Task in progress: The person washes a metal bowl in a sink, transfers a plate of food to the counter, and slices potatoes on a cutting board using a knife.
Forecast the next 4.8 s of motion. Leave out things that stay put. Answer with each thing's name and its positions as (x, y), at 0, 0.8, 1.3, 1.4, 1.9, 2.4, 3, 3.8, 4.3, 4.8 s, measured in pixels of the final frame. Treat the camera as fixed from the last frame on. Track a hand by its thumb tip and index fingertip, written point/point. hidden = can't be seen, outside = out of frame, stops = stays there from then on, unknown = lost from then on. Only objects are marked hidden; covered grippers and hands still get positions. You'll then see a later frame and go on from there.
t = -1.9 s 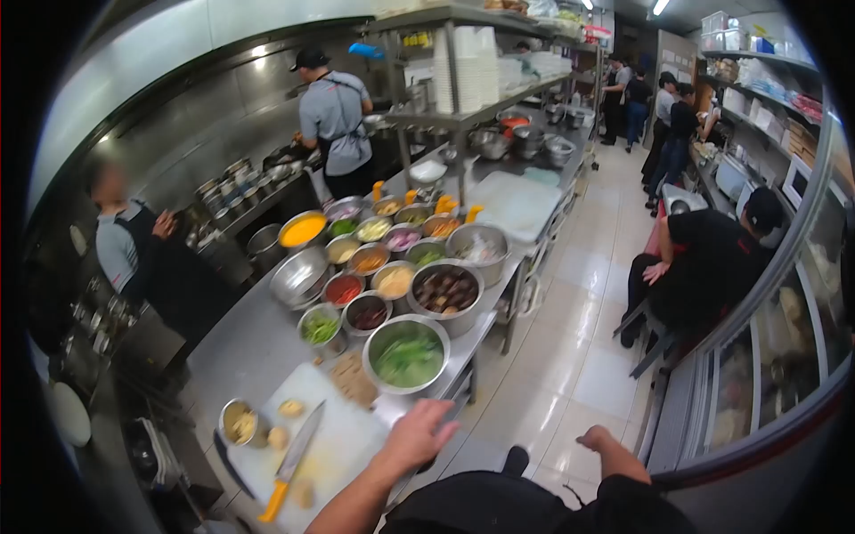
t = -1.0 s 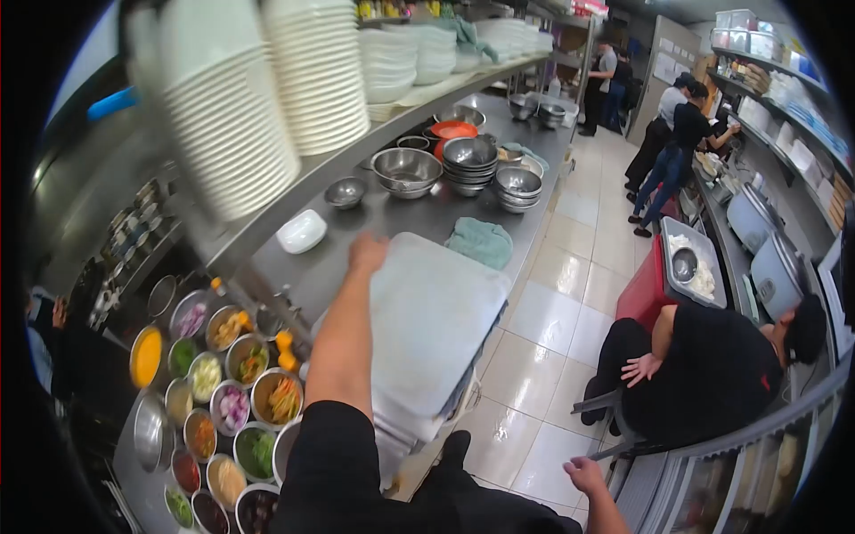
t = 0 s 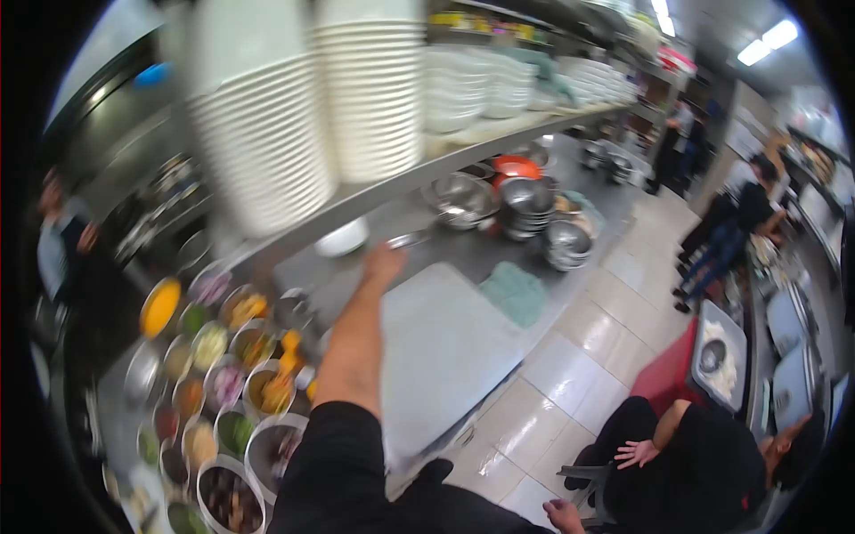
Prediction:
small metal bowl: (405, 240) outside hidden hidden hidden hidden hidden hidden hidden hidden
right hand: (543, 503)/(548, 504) outside unknown

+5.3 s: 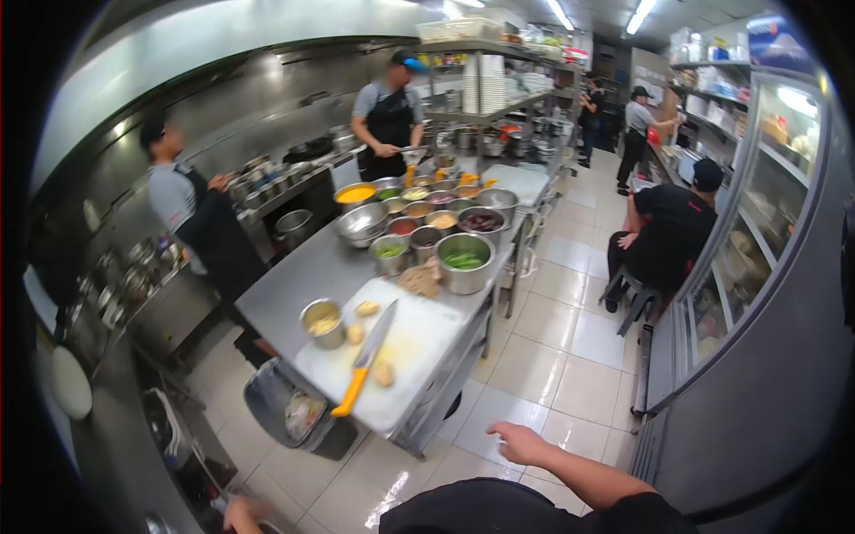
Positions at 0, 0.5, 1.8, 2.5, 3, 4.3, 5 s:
white serving plate: hidden (444, 164) (444, 164) (445, 170) (501, 140) (616, 149) (624, 137)
left hand: (261, 487)/(260, 478) (498, 294)/(505, 289) (448, 169)/(446, 172) (440, 169)/(442, 176) (495, 134)/(496, 137) (611, 141)/(612, 144) (619, 133)/(618, 135)
right hand: (497, 443)/(489, 432) (583, 356)/(585, 356) (600, 230)/(603, 236) (595, 217)/(599, 222) (590, 206)/(592, 213) (662, 189)/(661, 192) (671, 190)/(674, 194)

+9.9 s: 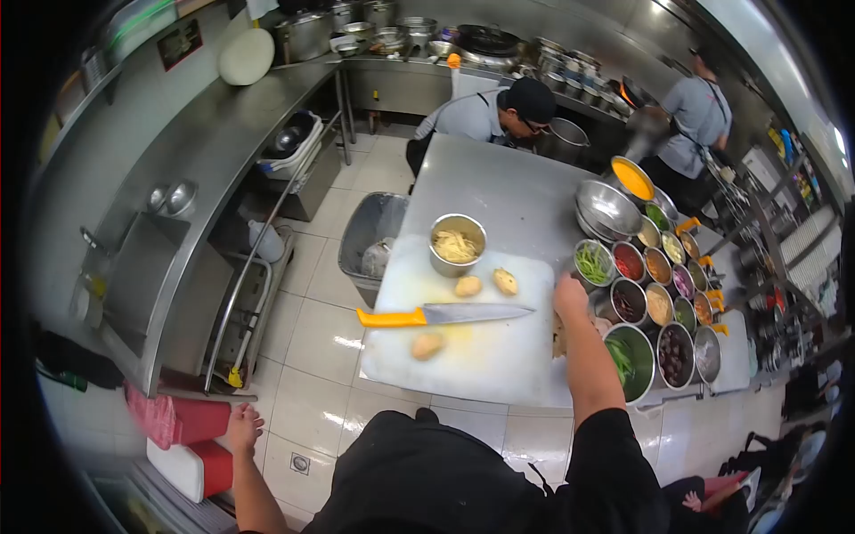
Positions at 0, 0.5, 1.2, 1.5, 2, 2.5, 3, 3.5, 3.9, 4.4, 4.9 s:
yellow-handled knife: (444, 314) (444, 314) (444, 314) (457, 313) (442, 310) (417, 310) (394, 304) (423, 317) (397, 307) (438, 320) (419, 316)
peeled potato: (426, 346) (426, 346) (426, 346) (426, 347) (437, 336) (434, 326) stops
left hand: (252, 410)/(254, 407) (307, 450)/(307, 457) (302, 313)/(311, 299) (387, 335)/(405, 316) (392, 317)/(399, 306) (364, 298)/(372, 294) (338, 286)/(349, 282) (369, 300)/(376, 297) (343, 287)/(351, 285) (385, 302)/(390, 299) (372, 301)/(377, 297)
right hand: (563, 283)/(564, 284) (555, 271)/(558, 268) (439, 275)/(451, 266) (415, 361)/(424, 337) (422, 343)/(446, 330) (428, 327)/(442, 321) stops

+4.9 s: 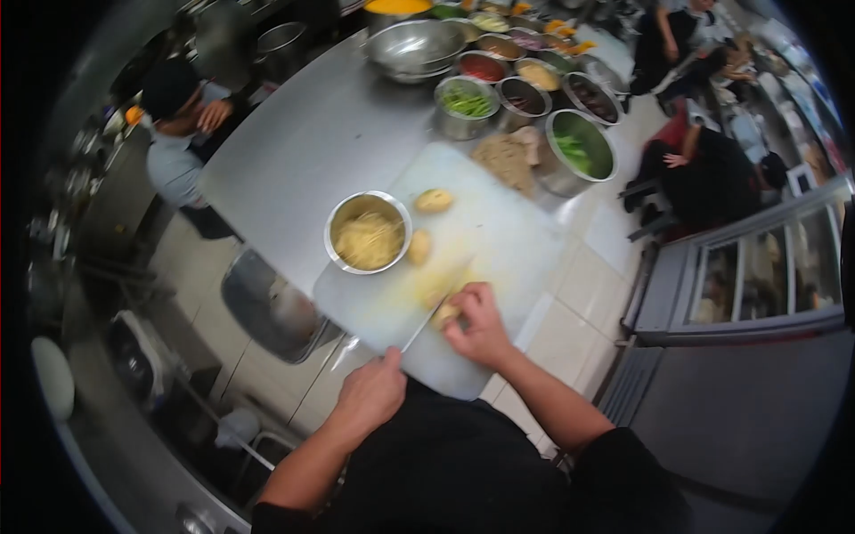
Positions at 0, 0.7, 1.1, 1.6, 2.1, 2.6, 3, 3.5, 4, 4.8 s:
yellow-handled knife: (425, 322) (426, 317) (408, 345) (412, 338) (428, 318) (414, 335) (415, 336) (423, 325) (422, 330) (420, 334)
left hand: (394, 374)/(389, 366) (397, 375)/(390, 369) (377, 406)/(369, 396) (380, 402)/(372, 391) (397, 375)/(390, 367) (382, 395)/(374, 386) (384, 397)/(376, 387) (388, 383)/(382, 374) (390, 388)/(382, 380) (386, 391)/(379, 383)

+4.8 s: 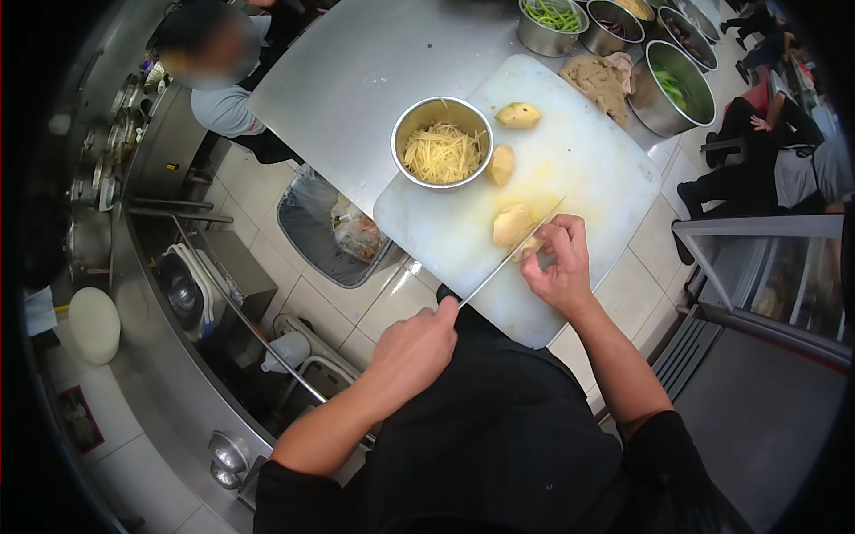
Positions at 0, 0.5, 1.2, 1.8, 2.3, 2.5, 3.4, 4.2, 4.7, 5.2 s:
yellow-handled knife: (498, 266) (494, 273) (511, 246) (478, 292) (502, 261) (496, 273) (518, 241) (491, 280) (518, 246) (496, 270)
left hand: (447, 329)/(440, 319) (438, 339)/(432, 327) (462, 299)/(459, 292) (429, 353)/(419, 344) (452, 324)/(443, 315) (442, 344)/(428, 335) (467, 298)/(465, 290) (437, 346)/(426, 339) (468, 305)/(460, 297) (448, 327)/(443, 319)

